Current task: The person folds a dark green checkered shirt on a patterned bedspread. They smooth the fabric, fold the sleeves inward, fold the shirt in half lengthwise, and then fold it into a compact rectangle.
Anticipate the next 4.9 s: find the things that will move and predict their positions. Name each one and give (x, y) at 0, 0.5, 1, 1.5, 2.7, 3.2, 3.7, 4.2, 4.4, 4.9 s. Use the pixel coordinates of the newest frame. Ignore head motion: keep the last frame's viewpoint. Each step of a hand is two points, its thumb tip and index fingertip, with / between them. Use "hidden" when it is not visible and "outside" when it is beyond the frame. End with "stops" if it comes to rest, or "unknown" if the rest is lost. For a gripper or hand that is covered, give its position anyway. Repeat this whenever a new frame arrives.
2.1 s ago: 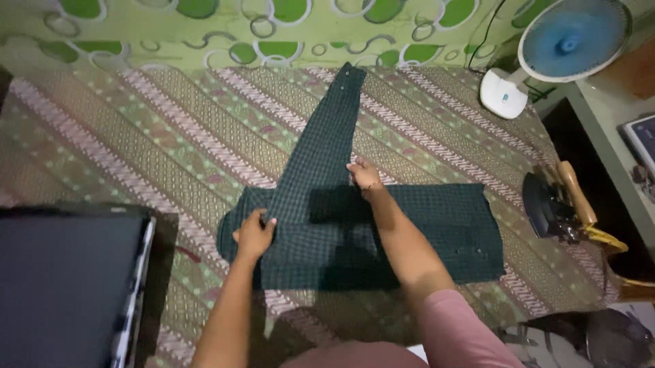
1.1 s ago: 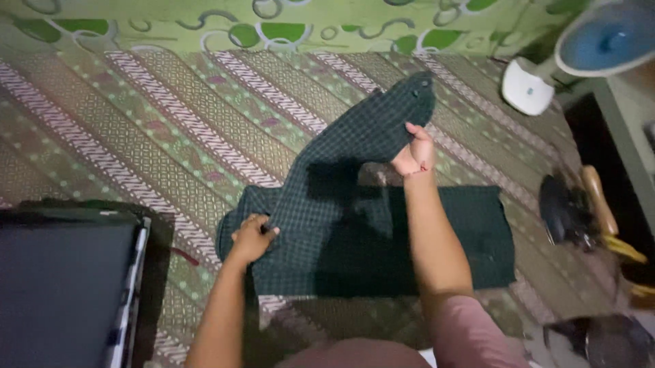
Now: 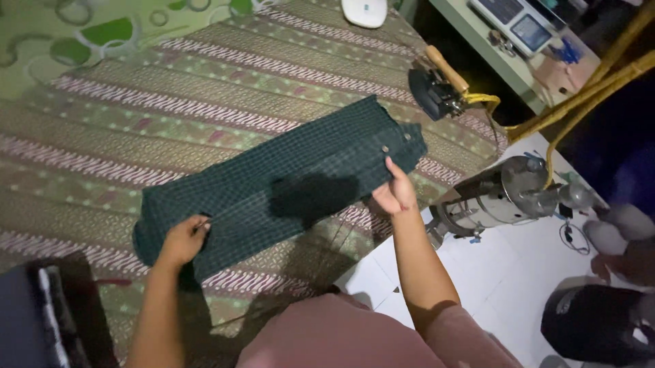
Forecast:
dark green checkered shirt: (287, 189) (275, 197) (278, 204) (281, 199) (278, 194) (266, 202) (274, 202) (279, 193) (278, 198) (281, 198)
left hand: (206, 229)/(206, 224) (199, 222)/(185, 222) (167, 205)/(151, 199) (153, 199)/(141, 205) (150, 195)/(140, 197) (211, 192)/(195, 189) (167, 199)/(155, 193) (272, 187)/(266, 167) (270, 187)/(257, 173) (284, 185)/(270, 171)
right hand: (389, 155)/(373, 153) (378, 159)/(397, 158) (366, 124)/(375, 116) (367, 116)/(369, 109) (266, 214)/(256, 186) (338, 141)/(343, 126) (363, 119)/(363, 114) (320, 156)/(307, 144) (361, 129)/(364, 111) (381, 135)/(389, 123)

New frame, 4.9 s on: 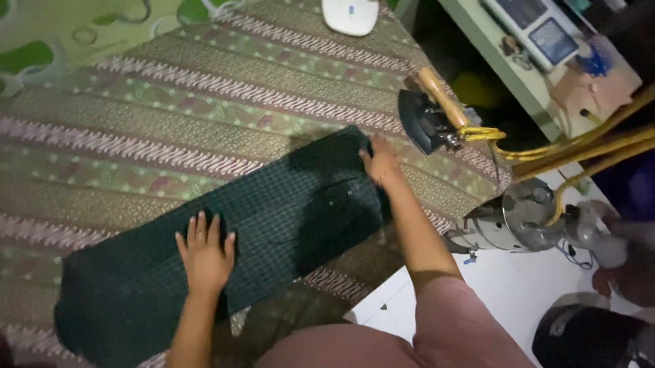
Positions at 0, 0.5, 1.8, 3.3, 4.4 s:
left hand: (234, 234)/(217, 217) (256, 255)/(236, 233) (243, 249)/(222, 234) (72, 302)/(61, 300) (155, 252)/(144, 230)
right hand: (361, 154)/(372, 137) (348, 180)/(359, 160) (307, 203)/(313, 180) (196, 320)/(178, 294) (152, 335)/(152, 301)

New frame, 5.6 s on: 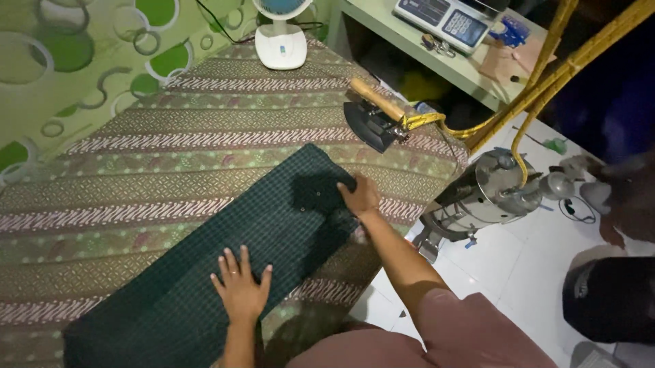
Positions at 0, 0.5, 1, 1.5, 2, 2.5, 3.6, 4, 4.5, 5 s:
dark green checkered shirt: (220, 268) (223, 271) (213, 281) (209, 286) (151, 346) (140, 341) (144, 340) (147, 340) (163, 328) (187, 329)
left hand: (266, 268)/(236, 248) (332, 226)/(307, 205) (318, 200)/(304, 198) (295, 191)/(289, 191) (144, 282)/(176, 259) outside/(75, 338) outside outside outside outside
right hand: (339, 185)/(353, 173) (342, 217)/(352, 209) (350, 182)/(345, 185) (274, 193)/(272, 176) (184, 288)/(167, 257) outside/(67, 349) (201, 308)/(197, 274) (257, 326)/(250, 302) (277, 308)/(261, 293) (295, 284)/(287, 280)

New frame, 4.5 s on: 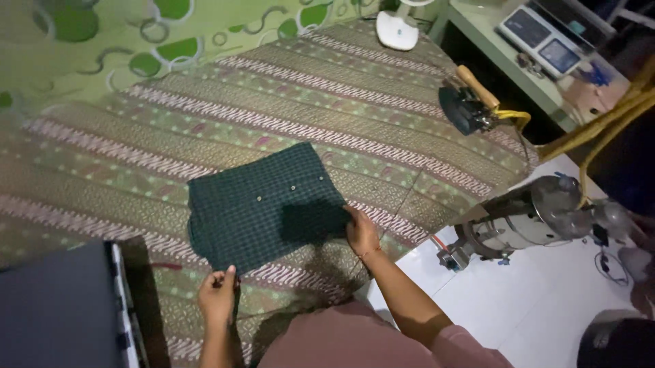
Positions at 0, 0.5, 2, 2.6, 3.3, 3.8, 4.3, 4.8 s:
dark green checkered shirt: (266, 208) (290, 210) (281, 213) (263, 149) (286, 181) (282, 189) (282, 210) (279, 219)
left hand: (230, 270)/(229, 279) (259, 273)/(247, 269) (269, 210)/(242, 195) (225, 151)/(268, 138) (252, 240)/(248, 242) (253, 257)/(250, 269) (243, 235)/(239, 243) (216, 194)/(214, 198)
right hand: (354, 225)/(346, 207) (376, 208)/(370, 203) (331, 173)/(337, 167) (313, 182)/(293, 151) (346, 214)/(345, 199) (347, 212)/(351, 217) (331, 217)/(338, 215) (301, 167)/(307, 167)

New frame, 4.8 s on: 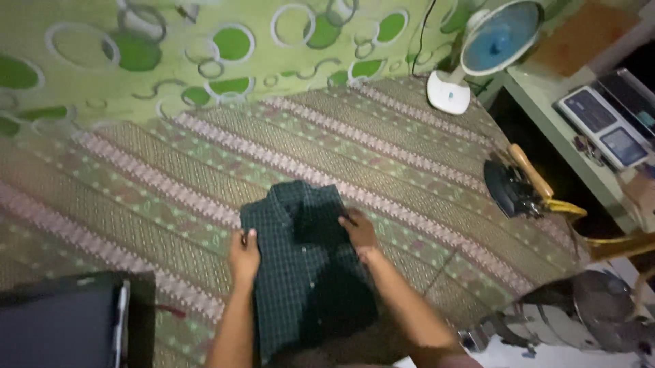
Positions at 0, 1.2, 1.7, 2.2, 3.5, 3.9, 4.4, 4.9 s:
dark green checkered shirt: (307, 268) (304, 251) (306, 256) (304, 258) (303, 257) (300, 249) (297, 256) (308, 279)
left hand: (251, 232)/(247, 234) (312, 296)/(286, 272) (300, 280)/(277, 257) (283, 233)/(265, 215) (277, 311)/(249, 299) (267, 294)/(243, 294) (265, 272)/(254, 274) (268, 306)/(245, 270)
right hand: (339, 218)/(343, 216) (329, 284)/(350, 254) (328, 299)/(341, 266) (319, 215)/(325, 194) (324, 321)/(327, 284) (345, 281)/(354, 256) (321, 250)/(329, 236) (343, 244)/(328, 224)

